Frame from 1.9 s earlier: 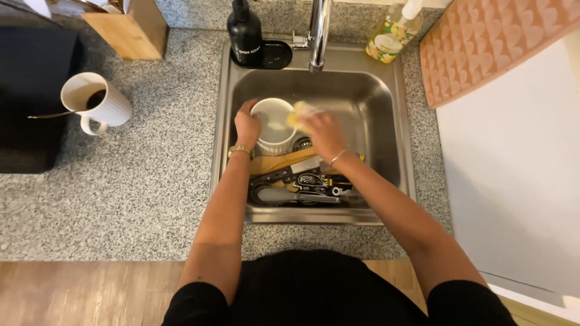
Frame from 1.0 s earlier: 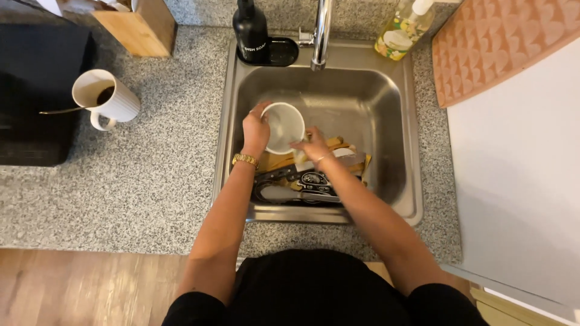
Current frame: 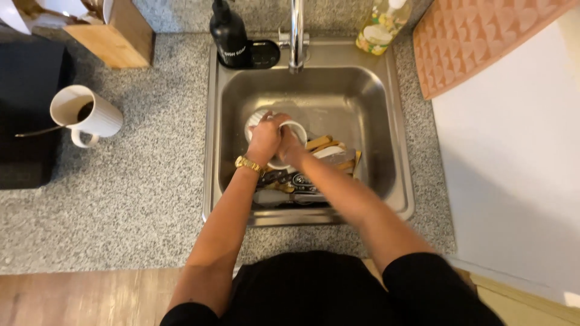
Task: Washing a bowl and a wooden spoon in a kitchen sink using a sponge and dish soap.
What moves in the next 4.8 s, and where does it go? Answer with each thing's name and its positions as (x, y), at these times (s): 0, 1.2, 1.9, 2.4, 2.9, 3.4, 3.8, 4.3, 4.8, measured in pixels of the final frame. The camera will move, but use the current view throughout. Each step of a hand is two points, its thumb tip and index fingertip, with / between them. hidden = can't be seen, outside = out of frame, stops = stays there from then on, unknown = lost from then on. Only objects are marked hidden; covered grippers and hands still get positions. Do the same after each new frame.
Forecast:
white ribbed bowl: (285, 145) (281, 141) (256, 108) (255, 104) (261, 106) stops
yellow sponge: hidden hidden (363, 154) (355, 157) (344, 184) stops
chrome faucet handle: (284, 39) (284, 39) (284, 39) (284, 39) (284, 39) (284, 39) (284, 39) (272, 41) (269, 42)
left hand: (278, 126)/(290, 120) (266, 129)/(277, 117) (240, 103)/(238, 94) (242, 99)/(236, 93) (270, 158)/(270, 146) (278, 189)/(278, 178) (266, 74)/(268, 68) (273, 31)/(273, 33) (279, 33)/(276, 33)
right hand: (270, 152)/(265, 142) (276, 163)/(268, 159) (375, 166)/(368, 142) (365, 152)/(360, 144) (335, 127)/(335, 110) (306, 52)/(304, 45) (332, 125)/(335, 125) (330, 129)/(339, 130) (327, 128)/(342, 127)

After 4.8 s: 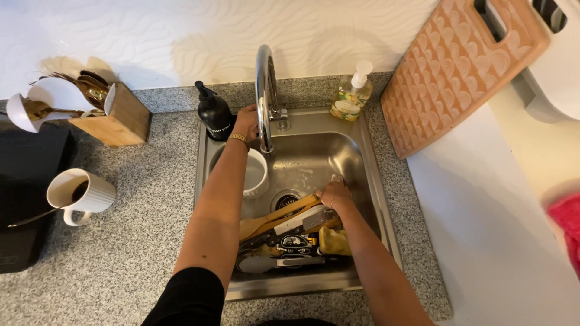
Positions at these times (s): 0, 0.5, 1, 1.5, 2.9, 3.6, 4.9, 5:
wooden spoon: (279, 213) (279, 213) (279, 213) (280, 215) (299, 179) (267, 190) (279, 196) (280, 197)
chrome faucet handle: (256, 115) (259, 116) (260, 119) (270, 117) stops
left hand: (266, 107)/(263, 106) (267, 109)/(262, 102) (264, 129)/(254, 113) (267, 234)/(262, 221) (297, 196)/(289, 197) (269, 213)/(264, 205) (284, 182)/(281, 175) (287, 181)/(284, 176)
right hand: (315, 190)/(329, 186) (313, 189)/(330, 185) (317, 193)/(332, 183) (280, 146)/(275, 153) (256, 198)/(261, 207) (267, 162)/(272, 166) (284, 141)/(282, 141) (287, 130)/(287, 135)

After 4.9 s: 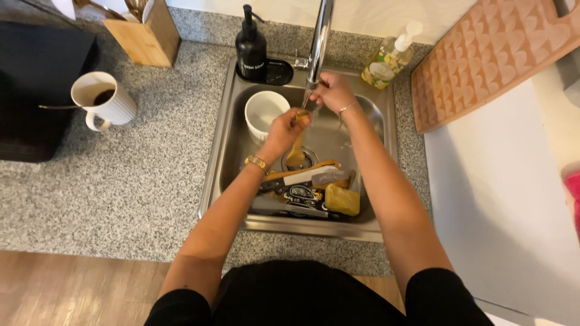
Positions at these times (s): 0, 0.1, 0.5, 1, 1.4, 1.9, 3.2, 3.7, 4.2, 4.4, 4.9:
wooden spoon: (298, 140) (300, 140) (302, 141) (299, 133) (298, 130) (300, 125) (282, 161) (289, 155) (285, 155) (280, 154) (277, 155)
clear pump soap bottle with lemon label: (387, 62) (387, 62) (387, 62) (387, 62) (387, 62) (387, 62) (387, 62) (387, 62) (386, 63) (382, 66) (353, 110)
chrome faucet handle: (301, 62) (301, 62) (297, 59) (295, 58) (293, 54) (292, 59) (302, 60) stops
left hand: (311, 122)/(309, 116) (315, 121)/(312, 117) (318, 127)/(316, 121) (311, 129)/(315, 123) (310, 127)/(314, 121) (309, 122)/(312, 117) (266, 168)/(261, 168) (270, 175)/(266, 178) (267, 176)/(263, 183) (265, 174)/(261, 182) (260, 177)/(252, 175)
right hand: (316, 85)/(314, 86) (319, 77)/(317, 83) (292, 54)/(288, 45) (287, 50)/(289, 60) (288, 47)/(292, 51) (286, 56)/(287, 56) (339, 204)/(342, 181) (345, 170)/(349, 150) (382, 63)/(410, 37) (374, 73)/(399, 53) (348, 113)/(370, 98)

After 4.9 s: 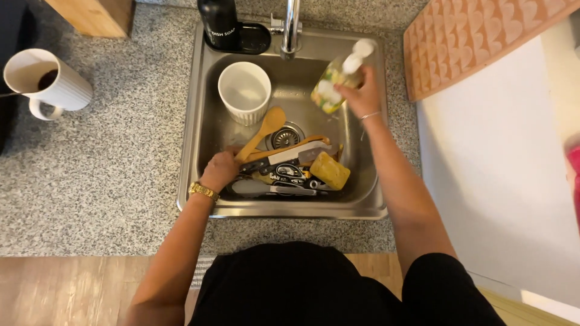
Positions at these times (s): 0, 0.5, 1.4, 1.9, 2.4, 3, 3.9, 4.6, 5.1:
yellow sponge: (330, 171) (330, 171) (325, 149) (305, 147) (326, 138) (329, 120) stops
wooden spoon: (253, 143) (251, 146) (269, 119) stops
clear pump soap bottle with lemon label: (338, 82) (330, 102) (331, 102) (331, 102) (331, 102) (338, 98) stops
left hand: (241, 161)/(232, 160) (240, 169)/(233, 159) (270, 152)/(267, 148) (305, 138)/(298, 138) (317, 119)/(328, 95) (326, 99)/(337, 95) (332, 92)/(330, 97) (334, 94)/(332, 99) (334, 93)/(332, 94)
right hand: (332, 87)/(356, 68) (333, 114)/(353, 86) (323, 157)/(333, 141) (310, 151)/(318, 136) (333, 133)/(330, 125) (336, 110)/(330, 104) (332, 104)/(326, 99) (337, 108)/(331, 103) (336, 108)/(331, 103)

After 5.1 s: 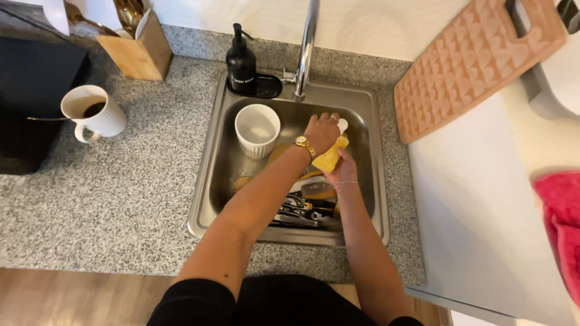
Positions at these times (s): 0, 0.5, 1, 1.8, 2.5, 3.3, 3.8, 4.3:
yellow sponge: (330, 155) (330, 155) (330, 154) (335, 166) (316, 150) (297, 158) (285, 170) (309, 165)
wooden spoon: (276, 154) (276, 154) (276, 154) (264, 172) (273, 183) (274, 191) (276, 193) (282, 193)
left hand: (336, 132)/(334, 133) (338, 134)/(334, 129) (337, 135)/(335, 133) (258, 188)/(249, 182) (263, 202)/(269, 201) (268, 208)/(274, 201) (271, 209)/(276, 201) (276, 212)/(280, 200)
right hand: (337, 145)/(332, 141) (339, 144)/(333, 141) (339, 145)/(333, 141) (347, 160)/(331, 154) (309, 158)/(322, 143) (296, 168)/(294, 161) (290, 179)/(284, 171) (318, 153)/(318, 146)

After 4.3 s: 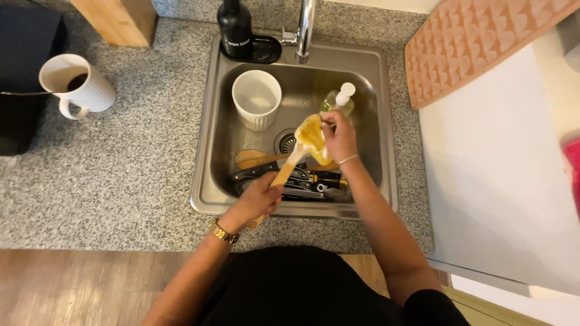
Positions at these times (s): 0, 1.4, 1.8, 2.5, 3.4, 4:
yellow sponge: (314, 139) (282, 133) (280, 136) (276, 144) (283, 139) (309, 117)
wooden spoon: (285, 169) (278, 168) (277, 169) (276, 171) (274, 165) (282, 176)
left hand: (280, 189)/(283, 176) (273, 188)/(273, 177) (273, 190)/(272, 180) (273, 191)/(274, 182) (269, 185)/(271, 175) (275, 196)/(275, 185)
right hand: (323, 125)/(322, 117) (289, 142)/(285, 134) (293, 142)/(289, 136) (290, 148)/(285, 143) (294, 151)/(289, 143) (315, 130)/(313, 121)

